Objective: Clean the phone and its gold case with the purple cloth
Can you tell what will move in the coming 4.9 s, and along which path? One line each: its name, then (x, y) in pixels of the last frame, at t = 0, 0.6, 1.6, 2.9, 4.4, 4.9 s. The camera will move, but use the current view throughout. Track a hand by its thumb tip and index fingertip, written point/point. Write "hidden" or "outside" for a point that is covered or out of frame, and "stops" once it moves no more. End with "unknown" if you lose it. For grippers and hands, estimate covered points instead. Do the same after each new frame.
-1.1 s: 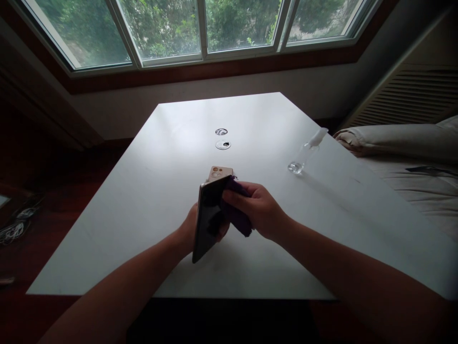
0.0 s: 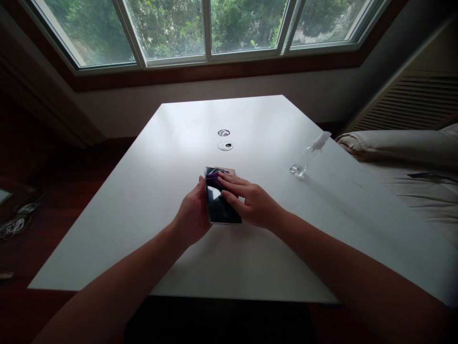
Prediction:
gold smartphone with black screen: (223, 198) (201, 188) (220, 205) (207, 188) (218, 210) (206, 193)
purple cloth: (217, 179) (203, 198) (217, 172) (210, 191) (217, 173) (212, 191)
left hand: (207, 174)/(230, 174) (180, 170)/(214, 170) (196, 170)/(229, 169) (180, 167)/(216, 169) (204, 179)/(231, 181) (178, 166)/(217, 173)
right hand: (224, 194)/(214, 177) (207, 242)/(189, 218) (218, 200)/(211, 170) (208, 232)/(197, 201) (223, 199)/(214, 170) (209, 239)/(195, 203)

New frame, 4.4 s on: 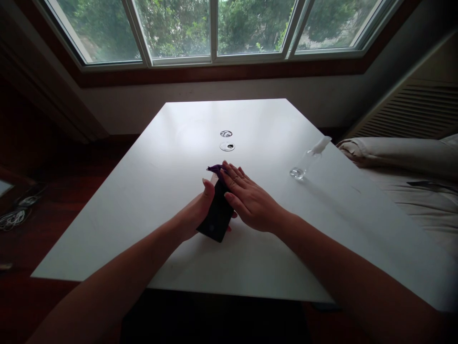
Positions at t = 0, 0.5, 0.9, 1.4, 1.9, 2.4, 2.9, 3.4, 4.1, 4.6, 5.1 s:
gold smartphone with black screen: (220, 207) (208, 191) (205, 190) (214, 206) (214, 206) (214, 201) (210, 198) (218, 200) (212, 193) (214, 195) (223, 194)
purple cloth: (220, 172) (214, 189) (208, 204) (221, 182) (220, 181) (221, 181) (212, 192) (223, 199) (209, 173) (205, 172) (220, 196)
left hand: (207, 177)/(233, 180) (183, 163)/(220, 172) (187, 168)/(222, 183) (199, 171)/(226, 187) (202, 172)/(225, 188) (199, 170)/(223, 183) (194, 169)/(222, 185) (227, 197)/(227, 189) (204, 170)/(213, 179) (197, 163)/(200, 172) (217, 198)/(211, 182)
right hand: (225, 197)/(218, 168) (210, 234)/(198, 199) (216, 244)/(197, 220) (218, 209)/(210, 183) (216, 211)/(210, 184) (216, 213)/(207, 186) (213, 225)/(196, 213) (223, 189)/(234, 167) (209, 210)/(209, 204) (219, 201)/(215, 199) (232, 184)/(233, 193)

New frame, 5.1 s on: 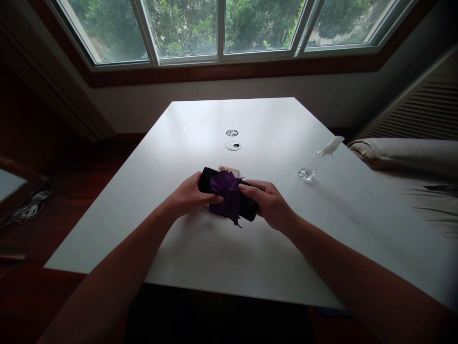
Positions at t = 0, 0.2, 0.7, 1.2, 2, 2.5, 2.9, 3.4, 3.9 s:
gold smartphone with black screen: (229, 194) (235, 193) (238, 188) (235, 190) (238, 189) (236, 193) (247, 187) (229, 197) (229, 202)
purple cloth: (226, 196) (217, 178) (234, 202) (214, 183) (216, 184) (230, 196) (224, 193) (234, 204) (210, 181)
left hand: (224, 198)/(217, 182) (212, 173)/(208, 188) (226, 201)/(223, 189) (208, 168)/(206, 190) (213, 172)/(210, 190) (228, 195)/(222, 187) (219, 192)/(221, 194) (231, 197)/(212, 179) (204, 165)/(202, 187)
right hand: (239, 185)/(240, 193) (242, 181)/(242, 191) (249, 175)/(247, 182) (246, 179)/(245, 187) (251, 175)/(248, 182) (246, 180)/(249, 190) (257, 171)/(257, 179) (240, 189)/(231, 194) (243, 191)/(235, 204)

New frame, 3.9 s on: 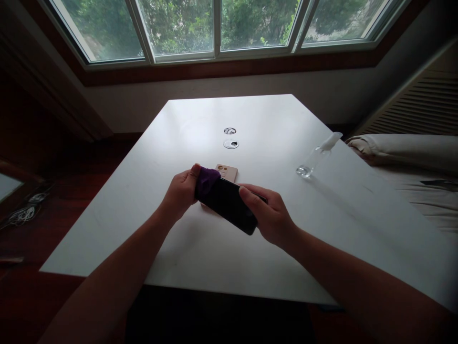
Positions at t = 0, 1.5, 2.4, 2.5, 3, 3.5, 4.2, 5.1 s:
gold smartphone with black screen: (226, 201) (216, 192) (216, 194) (216, 194) (219, 192) (223, 197) (229, 196) (229, 194)
purple cloth: (208, 180) hidden (251, 180) (246, 182) (233, 192) (241, 184) (243, 179) (240, 178)
left hand: (201, 163)/(199, 186) (210, 172)/(221, 182) (213, 175)/(219, 182) (214, 177)/(219, 183) (223, 188)/(223, 181) (222, 199)/(228, 184) (218, 205)/(232, 188) (220, 198)/(231, 188)
right hand: (241, 189)/(233, 202) (229, 190)/(225, 172) (268, 171)/(266, 166) (260, 179)/(256, 172) (242, 189)/(237, 190) (235, 188)/(244, 183) (239, 182)/(243, 180) (240, 180)/(240, 179)

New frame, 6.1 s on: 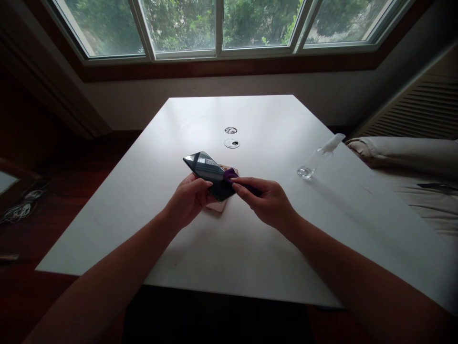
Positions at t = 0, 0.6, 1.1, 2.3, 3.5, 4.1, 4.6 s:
gold smartphone with black screen: (210, 175) (205, 173) (208, 176) (206, 175) (204, 174) (198, 179) (195, 180)
purple cloth: (232, 177) (231, 178) (219, 188) (223, 187) (228, 175) (239, 183) (236, 188)
left hand: (215, 182)/(224, 167) (215, 177)/(218, 168) (216, 179)/(219, 174) (217, 180)/(218, 174) (206, 167)/(215, 167) (217, 178)/(210, 196) (218, 180)/(220, 190)
right hand: (234, 187)/(230, 181) (236, 193)/(225, 185) (231, 201)/(221, 195) (232, 198)/(223, 193) (235, 194)/(224, 180) (233, 188)/(234, 179) (231, 194)/(231, 193)

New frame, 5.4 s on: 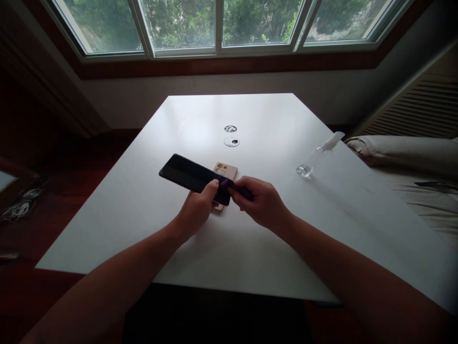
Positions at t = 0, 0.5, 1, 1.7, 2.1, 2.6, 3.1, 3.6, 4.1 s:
purple cloth: (237, 188) (239, 185) (248, 177) (241, 193) (243, 196) (247, 195) (244, 196) (245, 190) (244, 188)
left hand: (220, 181)/(218, 194) (222, 182)/(213, 198) (214, 177)/(208, 198) stops
right hand: (231, 194)/(232, 195) (234, 189)/(236, 188) (240, 180)/(240, 175) (233, 199)/(226, 185) (233, 201)/(230, 192) (238, 197)/(233, 190) (236, 200)/(230, 193) (239, 192)/(232, 185) (239, 192)/(229, 184)

